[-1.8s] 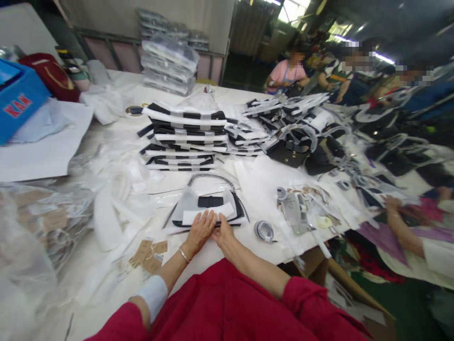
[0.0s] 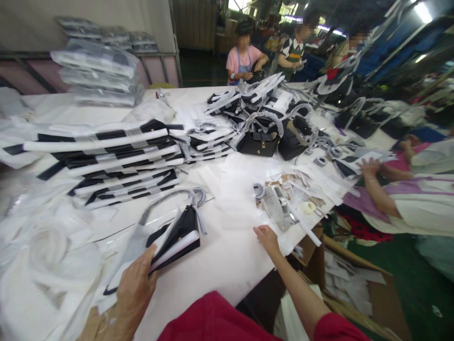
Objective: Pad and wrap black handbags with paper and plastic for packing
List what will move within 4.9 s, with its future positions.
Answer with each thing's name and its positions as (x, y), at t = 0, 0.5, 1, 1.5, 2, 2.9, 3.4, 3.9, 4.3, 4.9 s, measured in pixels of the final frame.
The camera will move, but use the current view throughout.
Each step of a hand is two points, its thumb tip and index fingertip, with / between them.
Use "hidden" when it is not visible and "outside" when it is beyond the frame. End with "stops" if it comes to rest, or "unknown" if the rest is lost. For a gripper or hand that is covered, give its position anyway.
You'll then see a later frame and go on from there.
black handbag with white padding: (162, 242) (160, 243) (160, 243) (162, 243) (162, 242) (162, 245) (161, 243) (150, 228) (148, 228) (168, 224)
white foam sheet: (238, 191) (247, 181) (257, 179) (270, 176) stops
thin translucent wrapping strip: hidden hidden hidden hidden (234, 191) (246, 207) (240, 205) (222, 222) (226, 236) (227, 236)
left hand: (152, 265)/(154, 245) (151, 268)/(155, 248) (151, 268)/(155, 248) (152, 267)/(157, 247) (155, 266)/(159, 247) (157, 266)/(162, 249) (156, 266)/(157, 246) (142, 254)/(129, 239) (141, 253)/(131, 239) (158, 249)/(152, 233)
right hand: (255, 228)/(254, 232) (235, 209)/(236, 195) unknown

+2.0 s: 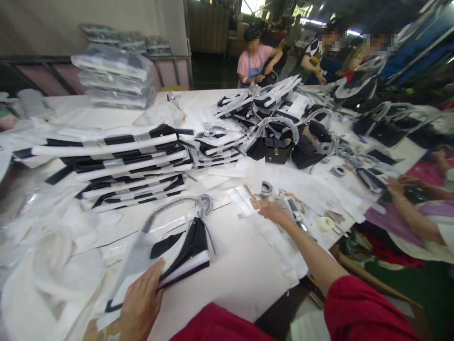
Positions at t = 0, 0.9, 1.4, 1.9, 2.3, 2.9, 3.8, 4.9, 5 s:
black handbag with white padding: (165, 256) (165, 259) (164, 257) (153, 240) (152, 240) (172, 238) (211, 261) stops
thin translucent wrapping strip: (243, 201) (255, 219) (249, 218) (229, 235) (232, 250) (234, 250) (224, 220) stops
left hand: (156, 283)/(162, 262) (158, 283)/(165, 264) (157, 282)/(160, 260) (143, 268)/(131, 251) (142, 269)/(133, 252) (161, 267)/(155, 248) (216, 291)/(223, 278) (216, 291)/(227, 278) (216, 291)/(227, 278)
right hand: (260, 211)/(261, 212) (268, 238)/(269, 239) (256, 205)/(258, 207) (239, 240)/(239, 229) (247, 278)/(246, 280) (248, 265)/(246, 264) (220, 223)/(220, 221) unknown

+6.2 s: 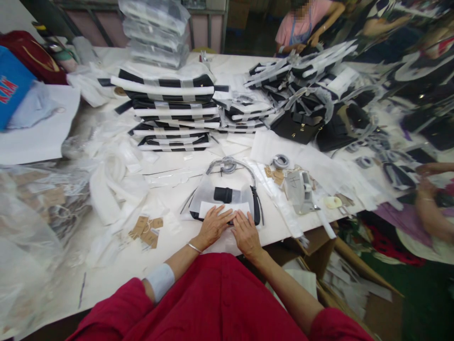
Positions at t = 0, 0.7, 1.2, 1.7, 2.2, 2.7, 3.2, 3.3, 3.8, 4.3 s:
thin translucent wrapping strip: (238, 202) (239, 216) (238, 216) (238, 207) stops
right hand: (233, 227)/(231, 216) (233, 251)/(232, 251) (241, 237)/(235, 238) (244, 207)/(241, 206) (242, 208)/(243, 207) (229, 226)/(230, 216) (239, 224)/(238, 227) (238, 223)/(238, 227) (236, 216)/(236, 218) (235, 209)/(236, 212)

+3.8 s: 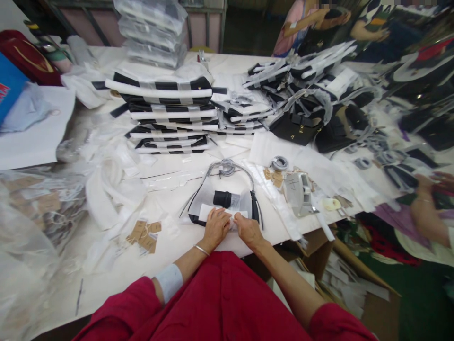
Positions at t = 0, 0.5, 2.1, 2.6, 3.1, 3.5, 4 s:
left hand: (229, 224)/(231, 224) (231, 220)/(231, 221) (224, 232)/(232, 222) (224, 232)/(232, 222) (226, 234)/(234, 224) (228, 234)/(234, 223) (230, 232)/(235, 222)
right hand: (235, 220)/(235, 223) (235, 213)/(236, 216) (322, 203)/(319, 204) (313, 201)/(312, 204) (311, 216)/(312, 220) (264, 222)/(264, 226) (231, 219)/(228, 212)

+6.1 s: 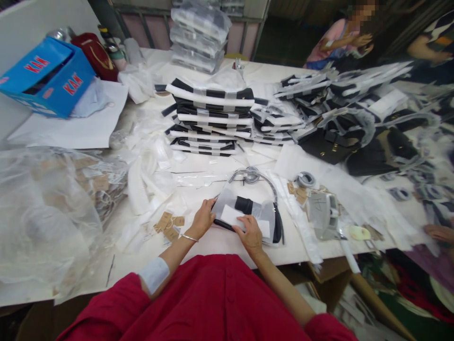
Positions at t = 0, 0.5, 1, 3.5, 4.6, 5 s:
left hand: (210, 214)/(216, 201) (220, 226)/(230, 222) (219, 235)/(230, 230) (217, 224)/(225, 218) stops
right hand: (236, 224)/(237, 218) (232, 234)/(233, 221) (239, 234)/(234, 226) (234, 240)/(233, 236) (306, 230)/(303, 229) (309, 230)/(304, 227)

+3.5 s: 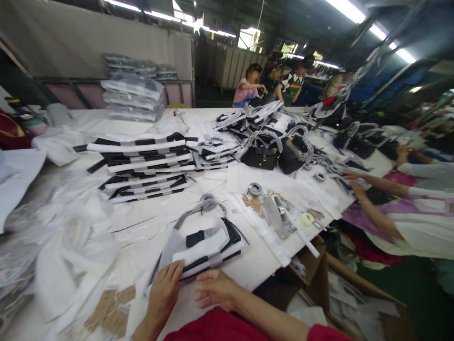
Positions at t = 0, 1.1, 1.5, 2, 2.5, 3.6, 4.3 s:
black handbag with white padding: (199, 246) (200, 249) (199, 248) (198, 248) (174, 224) (201, 220) (204, 230)
thin translucent wrapping strip: (213, 246) (213, 249) (212, 249) (210, 248) (176, 227) (205, 224) (216, 232)
thin translucent wrapping strip: (260, 227) (261, 224) (262, 225) (261, 232) (223, 249) (205, 254) (205, 266)
left hand: (176, 275)/(185, 262) (176, 278)/(186, 266) (177, 278)/(186, 265) (176, 275)/(182, 261) (155, 259)/(147, 249) (174, 248)/(174, 235) (180, 252)/(186, 239)
right hand: (196, 285)/(198, 280) (271, 237)/(270, 238) (273, 236)/(269, 234) (266, 242)/(264, 236) (231, 261)/(223, 253) (200, 263)/(202, 243) (202, 252)/(202, 252)

